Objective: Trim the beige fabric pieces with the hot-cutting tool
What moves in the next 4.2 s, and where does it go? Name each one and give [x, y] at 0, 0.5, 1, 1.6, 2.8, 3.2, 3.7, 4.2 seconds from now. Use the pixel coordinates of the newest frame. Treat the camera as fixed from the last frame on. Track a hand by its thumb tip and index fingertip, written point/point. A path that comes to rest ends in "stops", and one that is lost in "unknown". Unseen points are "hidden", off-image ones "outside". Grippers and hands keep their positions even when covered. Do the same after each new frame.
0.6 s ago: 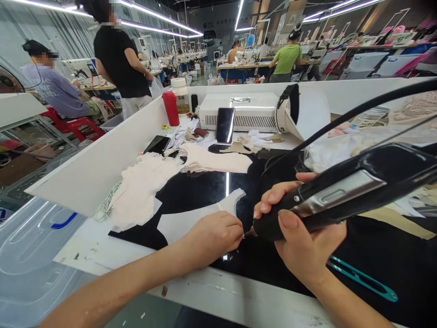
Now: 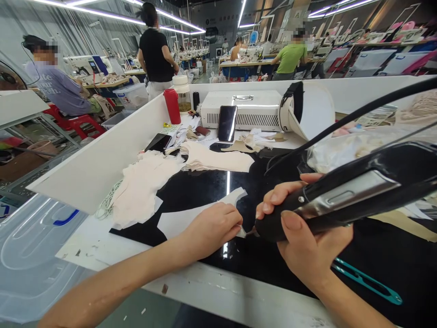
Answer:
black hot-cutting tool: [348, 193] [342, 193] [333, 198] [330, 198] [328, 190] [331, 188] [333, 190] [354, 211]
pale beige fabric piece: [203, 219] [205, 218] [205, 217] [204, 217] [203, 217] [203, 218] [203, 217] [207, 227]
left hand: [239, 226]/[237, 230] [234, 228]/[241, 234] [234, 230]/[240, 235] [243, 232]/[241, 234] [237, 233]/[238, 236] [238, 232]/[238, 237] [237, 234]/[239, 236] [232, 249]/[237, 253]
right hand: [275, 205]/[301, 182] [276, 205]/[302, 181] [275, 204]/[301, 180] [277, 206]/[305, 181] [277, 198]/[302, 175] [274, 194]/[297, 177] [274, 196]/[297, 179] [288, 221]/[308, 194]

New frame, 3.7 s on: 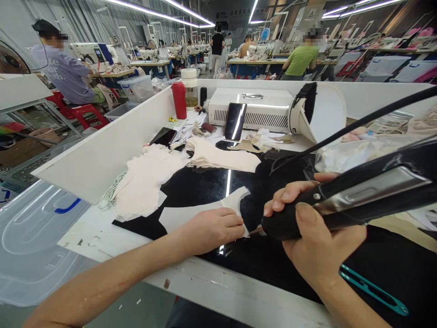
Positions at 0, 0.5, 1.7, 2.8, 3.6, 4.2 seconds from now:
black hot-cutting tool: [356, 195] [383, 218] [353, 178] [374, 176] [375, 176] [365, 171]
pale beige fabric piece: [206, 214] [210, 225] [203, 238] stops
left hand: [240, 233]/[241, 236] [234, 248]/[240, 252] [253, 224]/[250, 239] [249, 217]/[243, 231] stops
right hand: [290, 198]/[314, 181] [307, 224]/[327, 198] [291, 183]/[311, 181] [308, 186]/[322, 173] [311, 185]/[324, 180] [298, 176]/[320, 167]

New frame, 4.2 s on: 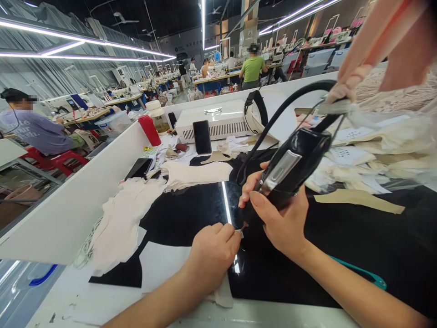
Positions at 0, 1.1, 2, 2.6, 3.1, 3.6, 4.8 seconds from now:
black hot-cutting tool: [288, 170] [304, 179] [302, 187] [284, 177] [295, 176] [296, 184] [312, 199]
left hand: [231, 231]/[233, 249] [220, 242]/[224, 253] [219, 252]/[231, 259] [225, 253]/[236, 259] [221, 255]/[236, 259] [221, 257]/[235, 261] [207, 264]/[226, 266]
right hand: [242, 187]/[262, 172] [254, 200]/[271, 184] [256, 201]/[274, 178] [237, 198]/[256, 177] [249, 193]/[267, 173] [249, 202]/[265, 181] [254, 214]/[276, 190]

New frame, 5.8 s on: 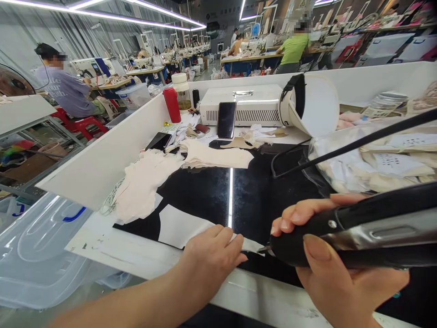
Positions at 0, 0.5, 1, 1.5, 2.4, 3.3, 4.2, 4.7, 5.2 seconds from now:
black hot-cutting tool: [372, 231] [350, 222] [316, 201] [320, 200] [322, 199] [314, 187] [298, 180] [303, 185] [344, 171]
left hand: [242, 253]/[237, 247] [261, 285]/[245, 248] [260, 287]/[246, 249] [258, 286]/[246, 249] [257, 286]/[244, 250] [253, 280]/[243, 250] [247, 284]/[243, 250] [247, 281]/[242, 252] [205, 235]/[219, 230]
right hand: [299, 227]/[328, 203] [297, 218]/[328, 192] [273, 206]/[296, 183] [273, 206]/[295, 182] [267, 207]/[290, 182] [256, 202]/[279, 182] [244, 197]/[262, 176] [247, 196]/[266, 178] [276, 180]/[300, 163]

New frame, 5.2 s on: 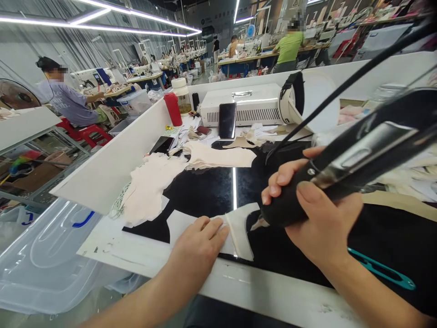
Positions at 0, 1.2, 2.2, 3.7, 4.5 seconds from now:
black hot-cutting tool: [348, 162] [352, 212] [320, 205] [325, 198] [302, 209]
pale beige fabric piece: [212, 232] [209, 237] [210, 239] [212, 245] [218, 248]
left hand: [212, 235]/[226, 229] [249, 259]/[254, 254] [251, 256]/[253, 249] [245, 246]/[246, 243] [237, 247]/[243, 245]
right hand: [282, 175]/[304, 158] [305, 224]/[317, 192] [295, 207]/[313, 177] [281, 212]/[298, 184] [277, 212]/[296, 184]

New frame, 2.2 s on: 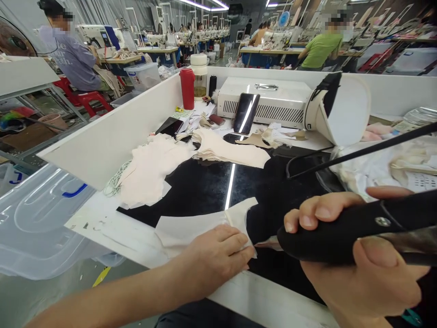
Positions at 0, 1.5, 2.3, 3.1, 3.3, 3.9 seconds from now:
black hot-cutting tool: [389, 235] [400, 228] [358, 233] [343, 203] [339, 201] [331, 179]
pale beige fabric piece: [208, 234] [210, 241] [215, 244] stops
left hand: [249, 259]/[252, 252] [245, 248]/[245, 245] [236, 248]/[241, 246] [233, 249]/[241, 245] [233, 251]/[242, 245] [235, 253]/[244, 245]
right hand: [355, 231]/[373, 196] [331, 233]/[347, 200] [326, 232]/[345, 199] [296, 199]/[324, 179] [288, 195]/[316, 178] [285, 172]/[316, 161]

